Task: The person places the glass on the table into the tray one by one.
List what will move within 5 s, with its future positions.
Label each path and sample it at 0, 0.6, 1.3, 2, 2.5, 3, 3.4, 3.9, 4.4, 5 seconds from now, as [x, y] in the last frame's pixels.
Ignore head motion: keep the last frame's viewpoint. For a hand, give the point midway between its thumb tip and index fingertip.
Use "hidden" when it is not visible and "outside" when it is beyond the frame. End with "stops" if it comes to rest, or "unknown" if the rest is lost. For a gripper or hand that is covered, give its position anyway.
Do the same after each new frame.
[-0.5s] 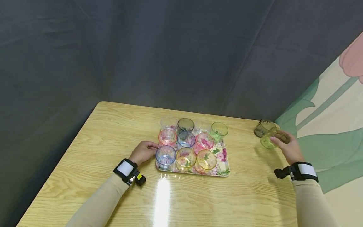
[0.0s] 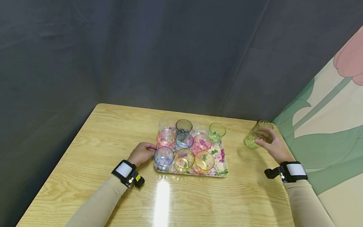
green glass: [255, 138] [238, 141] [226, 144] [220, 147] stops
right hand: [262, 134] [241, 139] [229, 142] [224, 145] [224, 146] [224, 146] [224, 146] [226, 145] [249, 131] [284, 117]

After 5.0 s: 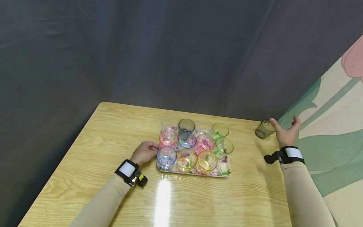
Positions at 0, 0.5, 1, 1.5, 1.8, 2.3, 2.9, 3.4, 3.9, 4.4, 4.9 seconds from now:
smoky brown glass: [265, 129] [265, 129] [265, 129] [267, 130] [267, 131] [266, 131] [263, 123] [256, 131] [248, 150] [235, 161] [228, 165]
right hand: [289, 118] [286, 121] [279, 125] [277, 127] [275, 128] [275, 128] [269, 122] [265, 129] [257, 149] [243, 163] [235, 167]

